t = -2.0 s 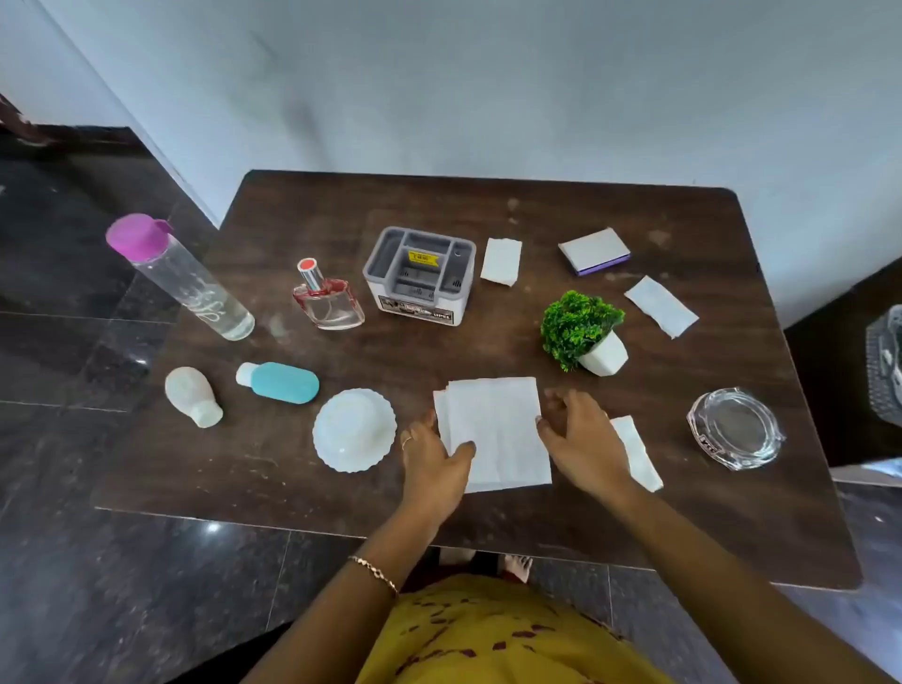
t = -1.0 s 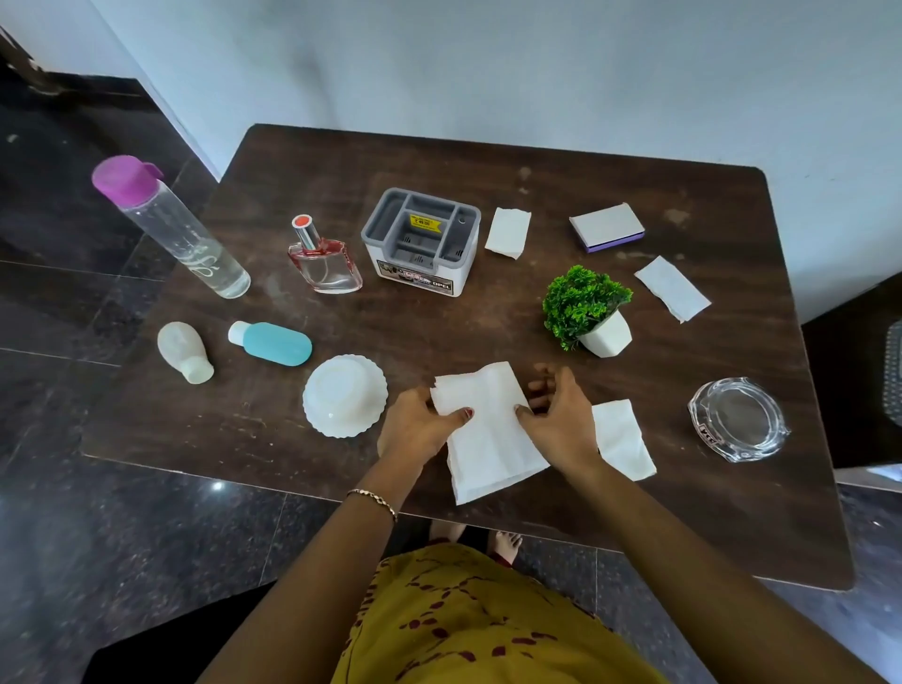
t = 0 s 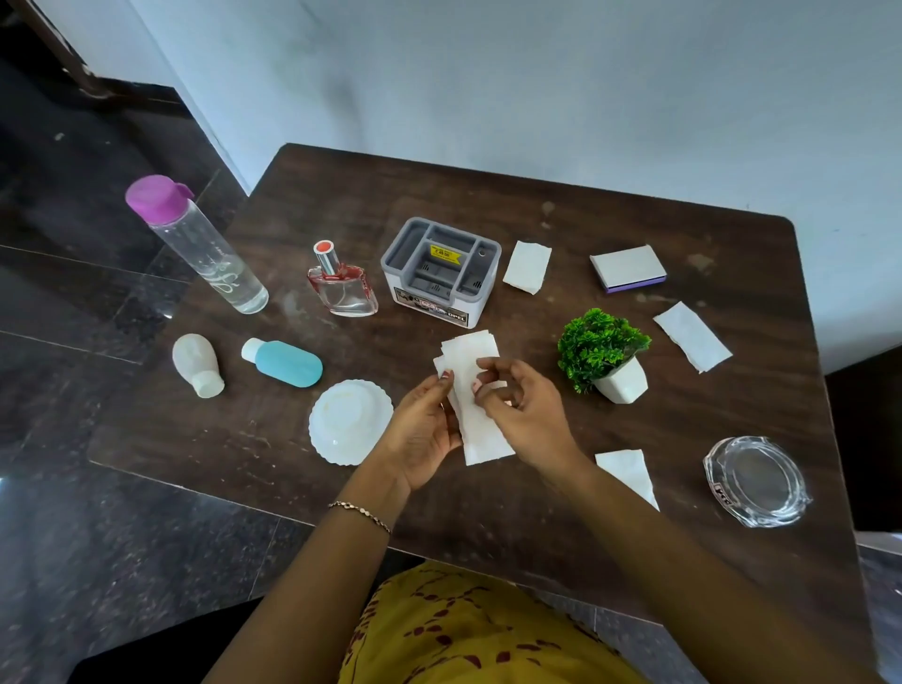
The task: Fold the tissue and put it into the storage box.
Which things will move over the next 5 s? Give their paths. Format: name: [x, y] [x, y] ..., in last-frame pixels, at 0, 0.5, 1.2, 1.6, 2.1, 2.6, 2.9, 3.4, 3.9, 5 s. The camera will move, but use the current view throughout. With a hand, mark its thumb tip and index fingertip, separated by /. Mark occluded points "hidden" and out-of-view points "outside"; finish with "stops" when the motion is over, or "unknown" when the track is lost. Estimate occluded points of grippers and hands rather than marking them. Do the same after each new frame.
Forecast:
large white tissue: [474, 396] [479, 368] [445, 180] [444, 187] [452, 201] [457, 207] [458, 214] [458, 211] [456, 210] [453, 217]
left hand: [453, 375]/[471, 368] [461, 348]/[467, 338] [432, 205]/[427, 200] [435, 212]/[434, 199] [438, 220]/[435, 204] [440, 216]/[440, 197] [440, 220]/[440, 204] [447, 211]/[444, 201] [441, 209]/[443, 196] [437, 222]/[433, 209]
right hand: [477, 382]/[479, 364] [494, 356]/[499, 346] [467, 204]/[469, 201] [462, 211]/[465, 209] [465, 236]/[466, 199] [461, 235]/[473, 205] [466, 228]/[476, 216] [467, 220]/[477, 214] [466, 231]/[473, 212] [466, 233]/[474, 215]

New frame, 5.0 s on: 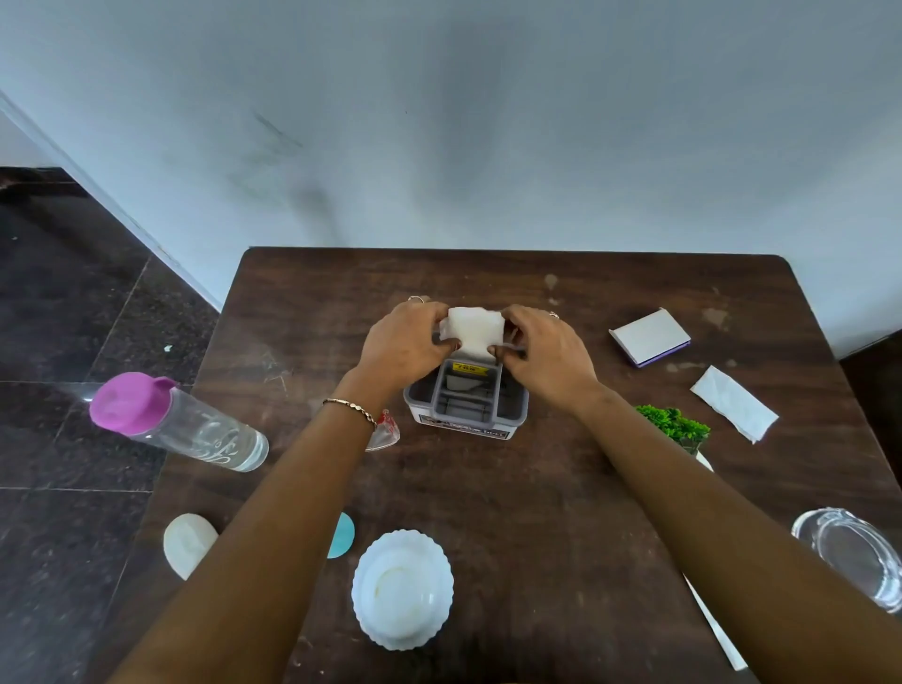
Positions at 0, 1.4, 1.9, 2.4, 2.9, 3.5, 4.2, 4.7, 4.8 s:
small folded white tissue: [720, 632] [735, 613] [745, 581] [566, 435] [467, 356] [464, 362] [472, 380] stops
left hand: [460, 341]/[451, 325] [718, 591]/[690, 549] [733, 560]/[711, 540] [554, 424]/[536, 413] [451, 345]/[449, 339] [457, 355]/[450, 350] [467, 350]/[468, 339] [656, 367]/[653, 354] [679, 377]/[675, 365]
right hand: [495, 348]/[498, 326] [747, 613]/[757, 575] [751, 583]/[747, 553] [579, 452]/[580, 429] [484, 366]/[493, 360] [483, 376]/[486, 363] [500, 372]/[500, 356] [706, 395]/[706, 386] [734, 404]/[735, 385]

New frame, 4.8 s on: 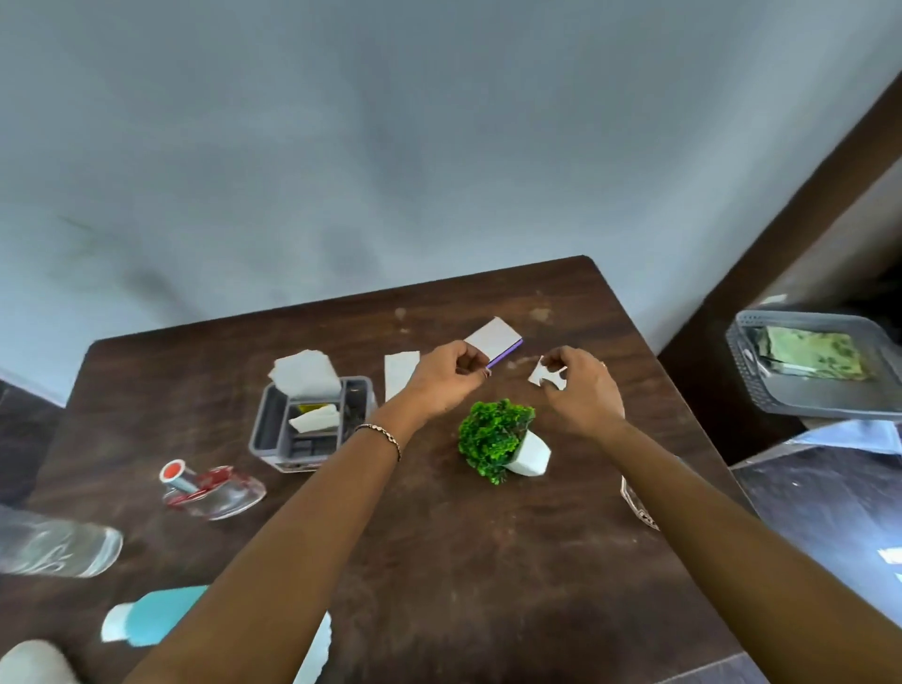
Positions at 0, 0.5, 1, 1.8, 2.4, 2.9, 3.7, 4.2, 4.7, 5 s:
small folded white tissue: [547, 374] [553, 377] [547, 358] [383, 396] [312, 416] [309, 401] [309, 409] stops
left hand: [487, 371]/[486, 361] [513, 380]/[511, 375] [523, 364]/[523, 359] [365, 391]/[364, 387] [292, 421]/[288, 413] [290, 398]/[288, 391] [279, 399]/[287, 385] [288, 399]/[293, 386] [287, 408]/[290, 396] [286, 401]/[287, 389]
right hand: [544, 382]/[543, 367] [557, 401]/[558, 386] [566, 366]/[567, 368] [387, 413]/[385, 399] [325, 419]/[328, 407] [321, 407]/[327, 403] [337, 411]/[323, 401] [333, 419]/[324, 398] [323, 395]/[332, 395] [327, 417]/[332, 406]

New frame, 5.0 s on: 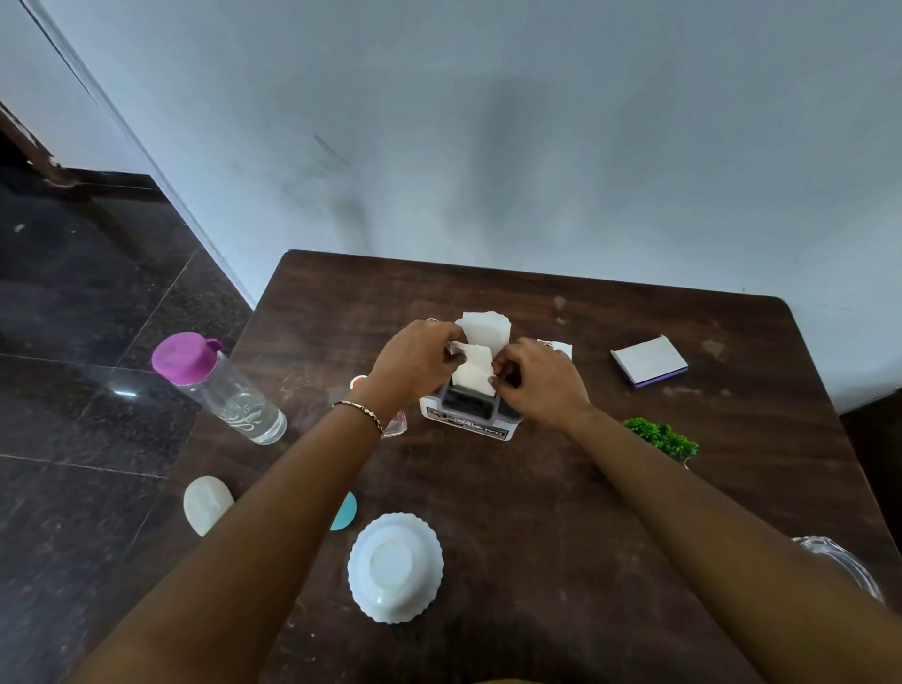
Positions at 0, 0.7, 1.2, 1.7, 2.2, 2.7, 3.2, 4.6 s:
left hand: [462, 354]/[463, 343] [461, 360]/[465, 349] [453, 361]/[466, 356] [463, 354]/[466, 344] [467, 367]/[469, 357] [472, 367]/[471, 352] [476, 371]/[474, 355] [576, 331]/[576, 313]
right hand: [491, 381]/[496, 373] [504, 367]/[499, 362] [499, 377]/[495, 367] [497, 365]/[498, 361] [498, 366]/[498, 361] [500, 365]/[500, 361] [501, 366]/[499, 360] [656, 373]/[646, 371]

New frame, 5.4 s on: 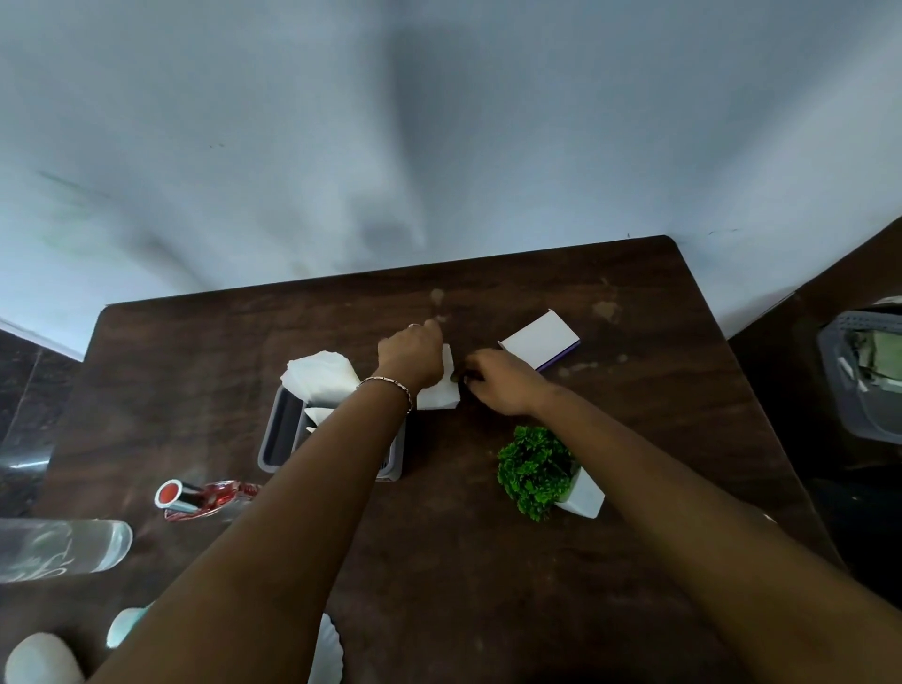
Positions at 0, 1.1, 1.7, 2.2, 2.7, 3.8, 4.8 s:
small folded white tissue: [440, 382] [333, 449] [280, 438] [301, 420] [302, 429] [314, 439] [319, 461]
left hand: [434, 361]/[427, 338] [320, 447]/[317, 436] [262, 445]/[251, 438] [291, 433]/[283, 413] [292, 439]/[287, 411] [295, 442]/[291, 415] [310, 465]/[302, 421]
right hand: [467, 379]/[455, 374] [359, 432]/[356, 424] [372, 459]/[338, 437] [369, 446]/[342, 412] [339, 438]/[343, 426] [346, 433]/[343, 423] [381, 424]/[358, 415]

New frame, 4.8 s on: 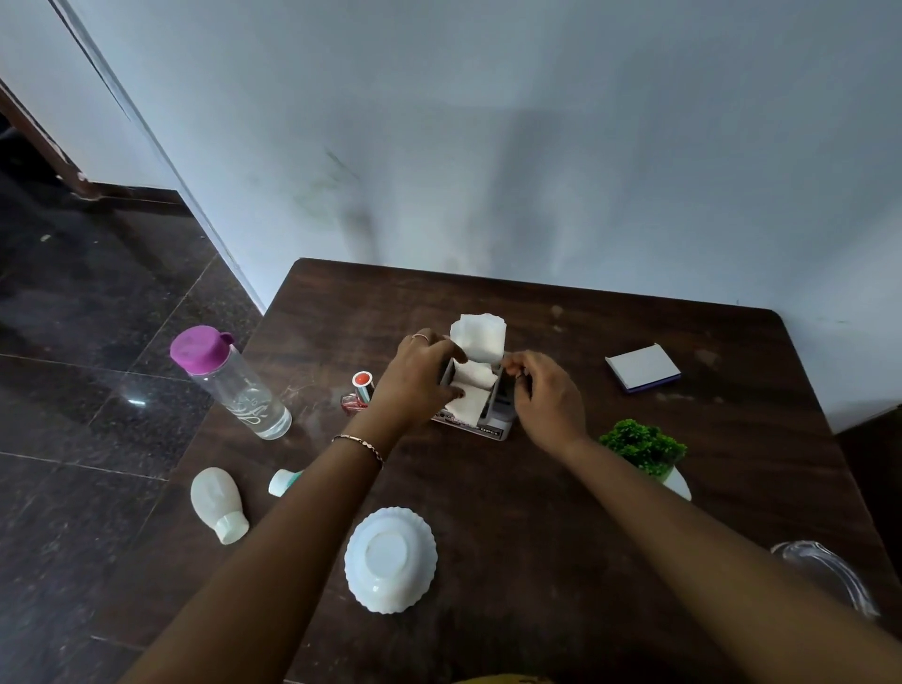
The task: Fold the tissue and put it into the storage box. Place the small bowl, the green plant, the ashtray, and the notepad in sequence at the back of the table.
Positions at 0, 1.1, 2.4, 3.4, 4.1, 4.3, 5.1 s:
small folded white tissue: [469, 391] [478, 380] [453, 267] stops
grey and white storage box: [475, 396] [475, 396] [482, 368] [437, 277] [453, 267] [453, 268] [486, 288]
left hand: [459, 394]/[460, 360] [471, 367]/[469, 356] [460, 359]/[441, 345] [399, 279]/[410, 272] [420, 271]/[423, 271] [422, 270]/[405, 253] [630, 444]/[623, 418]
right hand: [521, 378]/[504, 366] [489, 389]/[494, 373] [508, 381]/[517, 355] [472, 285]/[478, 265] [484, 279]/[496, 271] [487, 281]/[507, 272] [759, 468]/[742, 457]

